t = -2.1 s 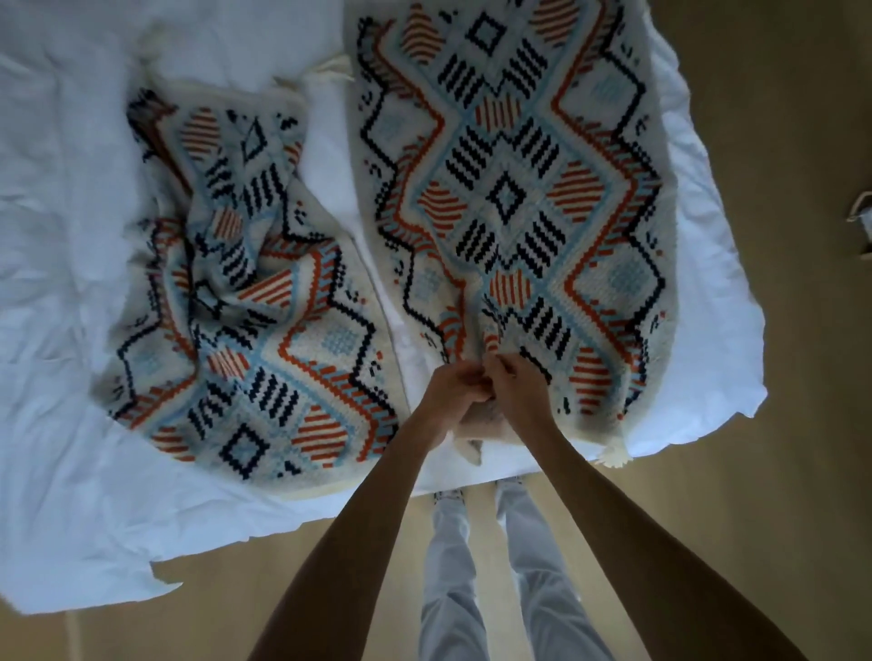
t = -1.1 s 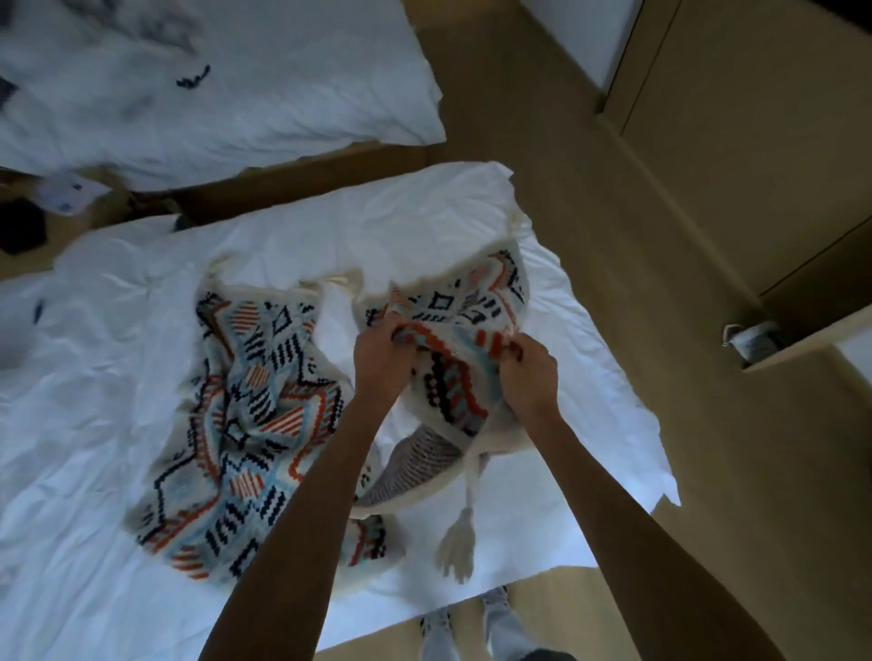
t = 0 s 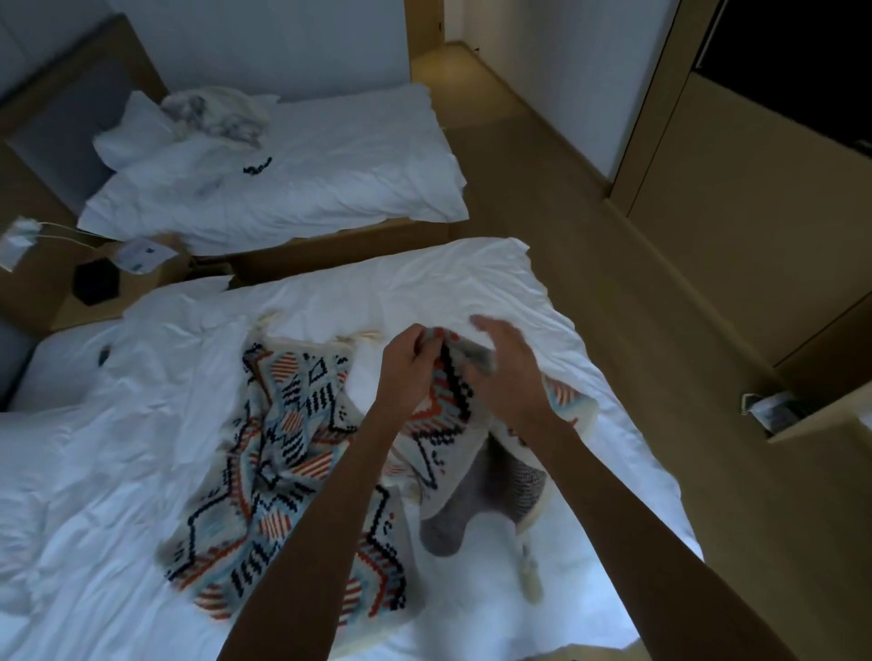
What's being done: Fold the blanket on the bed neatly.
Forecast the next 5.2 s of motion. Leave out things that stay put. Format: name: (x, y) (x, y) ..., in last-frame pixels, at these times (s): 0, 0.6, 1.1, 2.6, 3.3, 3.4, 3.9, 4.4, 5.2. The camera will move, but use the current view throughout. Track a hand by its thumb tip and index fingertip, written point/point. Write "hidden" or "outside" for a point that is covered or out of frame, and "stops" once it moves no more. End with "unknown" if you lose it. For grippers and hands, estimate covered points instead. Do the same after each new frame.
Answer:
patterned knit blanket with tassels: (470, 429) (440, 426) (452, 410) (407, 447) (438, 444) (447, 441) (425, 456) (443, 419) (406, 448)
left hand: (432, 334)/(431, 352) (465, 394)/(447, 388) (460, 398)/(446, 375) (392, 321)/(406, 326) (432, 393)/(407, 405) (432, 376)/(397, 386) (440, 359)/(414, 359) (413, 365)/(386, 374) (402, 385)/(380, 383)
right hand: (464, 363)/(476, 315) (460, 331)/(468, 361) (471, 322)/(483, 356) (425, 321)/(409, 314) (481, 277)/(470, 283) (495, 280)/(485, 278) (458, 336)/(448, 322) (517, 314)/(514, 303) (488, 309)/(473, 301)

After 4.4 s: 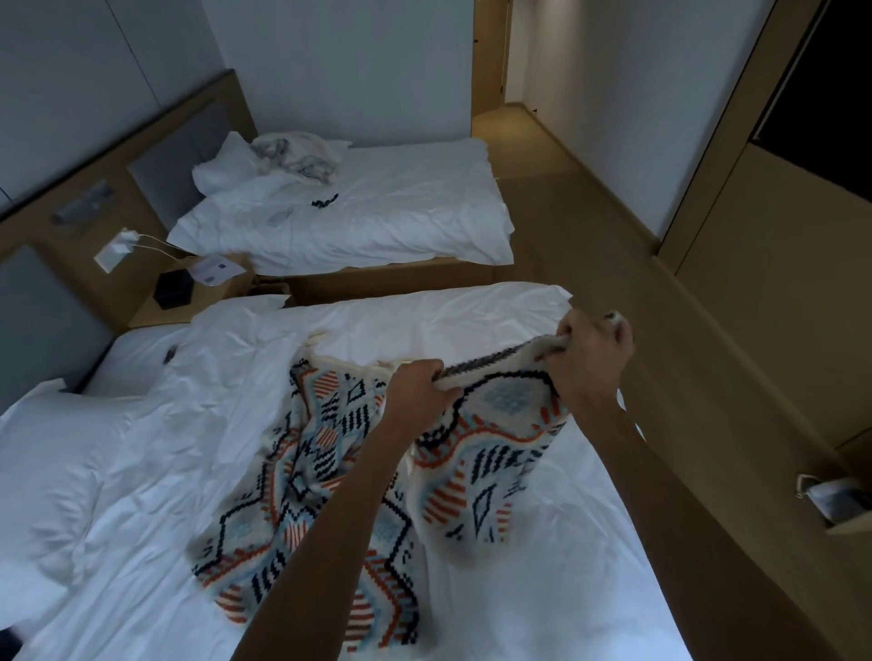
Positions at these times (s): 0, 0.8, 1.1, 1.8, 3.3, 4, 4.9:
patterned knit blanket with tassels: (484, 443) (447, 465) (483, 469) (468, 485) (419, 470) (341, 475) (411, 477)
left hand: (459, 389)/(434, 394) (448, 405)/(429, 402) (441, 430)/(412, 426) (441, 427)/(412, 426) (324, 369)/(334, 360) (219, 358)/(223, 342) (241, 374)/(247, 358)
right hand: (562, 352)/(561, 341) (535, 344)/(522, 336) (561, 362)/(550, 341) (532, 397)/(517, 387) (496, 378)/(485, 353) (455, 433)/(446, 426) (533, 402)/(524, 395)

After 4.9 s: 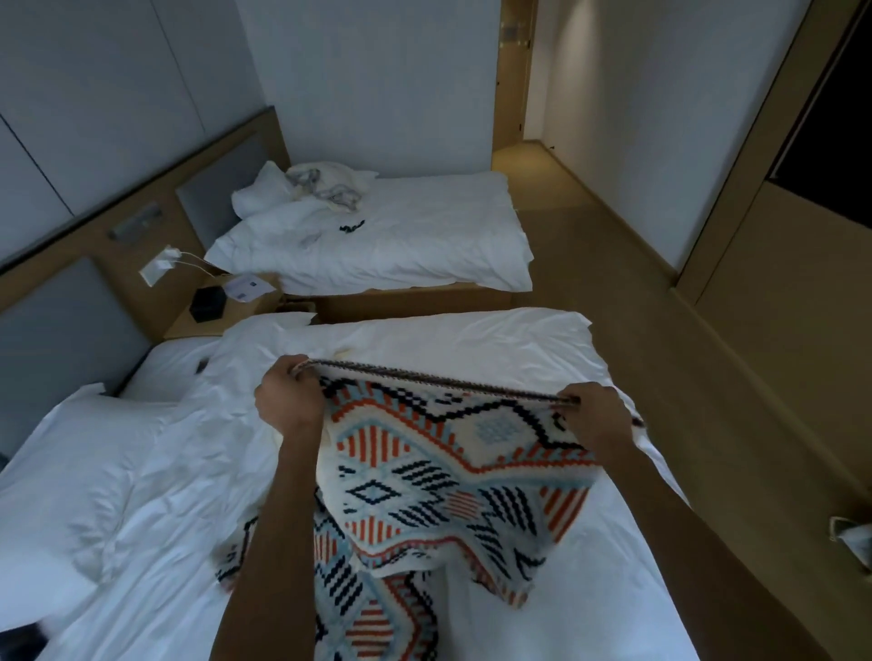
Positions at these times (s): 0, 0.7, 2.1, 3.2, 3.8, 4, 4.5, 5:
patterned knit blanket with tassels: (450, 477) (505, 454) (447, 480) (448, 325) (460, 388) (469, 429) (481, 489) (502, 522)
left hand: (298, 372)/(304, 358) (353, 389)/(360, 365) (311, 433)/(322, 422) (326, 261)/(327, 252) (348, 408)/(351, 397) (353, 464)/(361, 450) (352, 564)/(358, 552) (370, 606)/(378, 603)
right hand: (567, 412)/(557, 404) (609, 389)/(606, 379) (582, 421)/(573, 418) (554, 243)/(544, 225) (550, 407)/(540, 408) (554, 462)/(548, 464) (574, 557)/(572, 558) (604, 575)/(600, 574)

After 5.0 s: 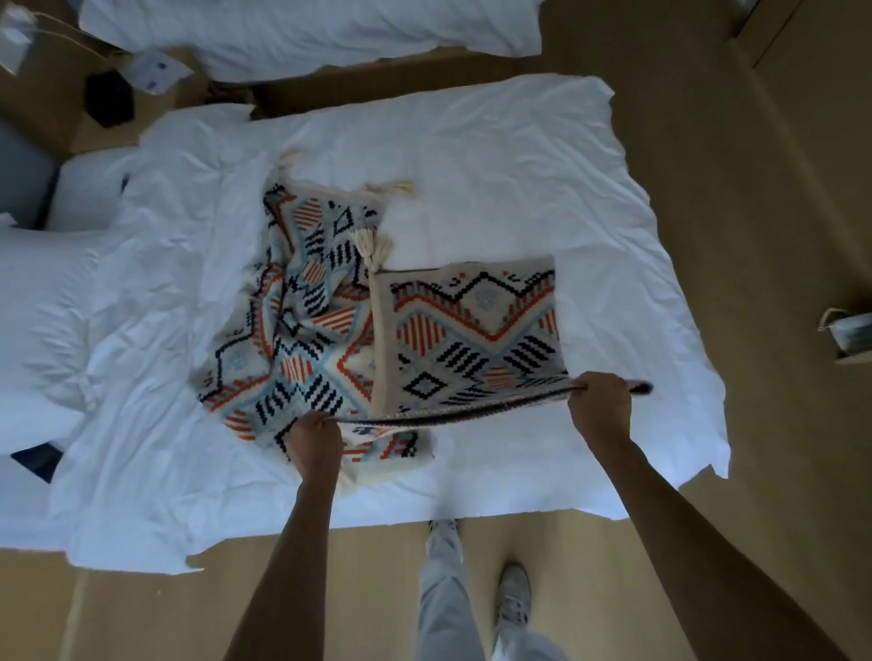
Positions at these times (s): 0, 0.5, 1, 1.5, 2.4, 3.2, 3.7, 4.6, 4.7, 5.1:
patterned knit blanket with tassels: (470, 343) (452, 327) (464, 333) (468, 331) (467, 328) (466, 343) (464, 343) (463, 326) (465, 329) (450, 310)
left hand: (326, 432)/(336, 428) (353, 365)/(352, 349) (390, 382)/(391, 355) (389, 359)/(387, 361) (388, 366)/(372, 380) (393, 342)/(382, 323) (381, 332)/(381, 327) (383, 293)/(366, 284) (390, 304)/(384, 298) (477, 278)/(476, 283)
right hand: (584, 392)/(579, 390) (514, 364)/(521, 357) (501, 349)/(505, 336) (517, 329)/(531, 331) (531, 352)/(555, 355) (530, 335)/(543, 313) (538, 324)/(549, 316) (527, 307)/(546, 307) (526, 322)/(549, 325) (487, 302)/(488, 292)

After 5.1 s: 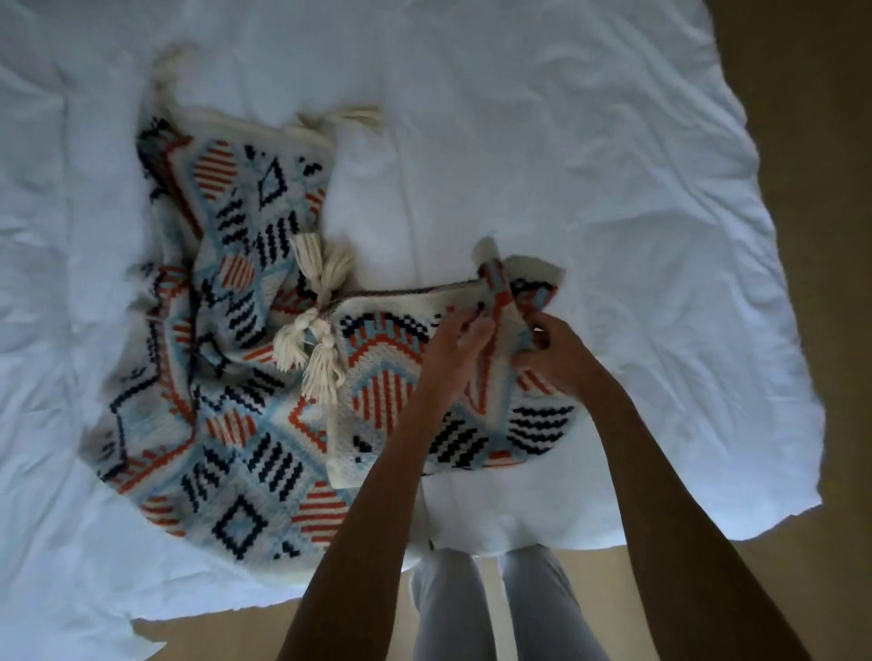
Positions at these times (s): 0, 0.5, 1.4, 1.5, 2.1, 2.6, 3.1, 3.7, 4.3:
patterned knit blanket with tassels: (450, 379) (446, 416) hidden hidden hidden outside outside outside (398, 483)
left hand: (493, 325)/(490, 328) (431, 333)/(447, 296) unknown
right hand: (510, 364)/(510, 339) (510, 301)/(544, 158) unknown

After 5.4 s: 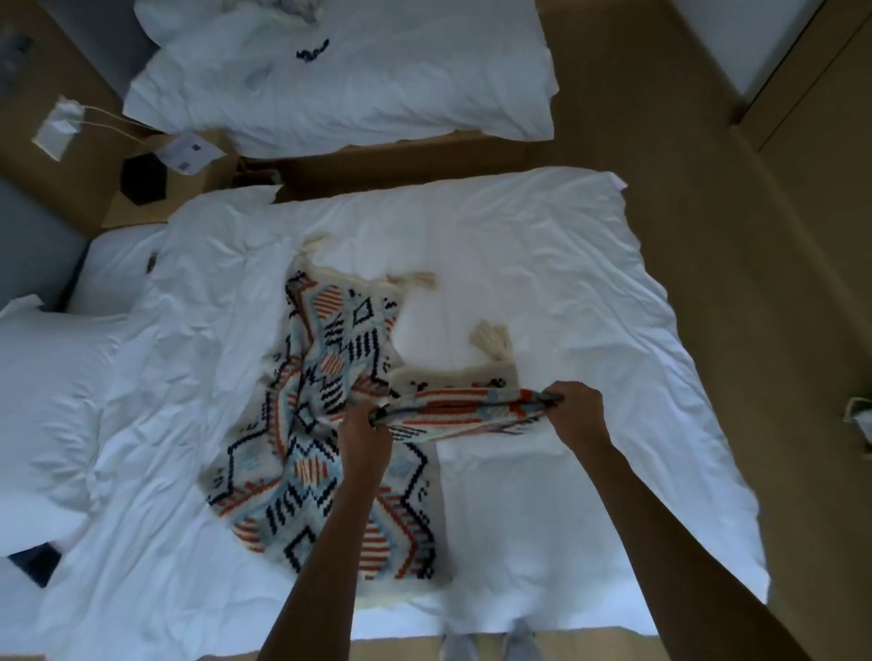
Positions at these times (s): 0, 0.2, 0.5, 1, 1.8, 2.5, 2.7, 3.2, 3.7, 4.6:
patterned knit blanket with tassels: (456, 406) (455, 433) (456, 483) (465, 523) (466, 493) (466, 488) (465, 481) stops
left hand: (372, 427)/(381, 417) (372, 470)/(382, 448) (374, 539)/(377, 549) (400, 569)/(383, 525) (430, 495)/(409, 484) (401, 497)/(399, 489) (398, 477)/(394, 476) (404, 474)/(402, 482) (450, 472)/(429, 453) (457, 460)/(447, 443)
right hand: (554, 408)/(544, 407) (543, 462)/(539, 458) (540, 552)/(549, 535) (555, 552)/(565, 511) (521, 503)/(530, 496) (521, 467)/(529, 472) (516, 442)/(523, 440) (520, 452)/(521, 456) (464, 474)/(466, 447) (472, 453)/(478, 431)

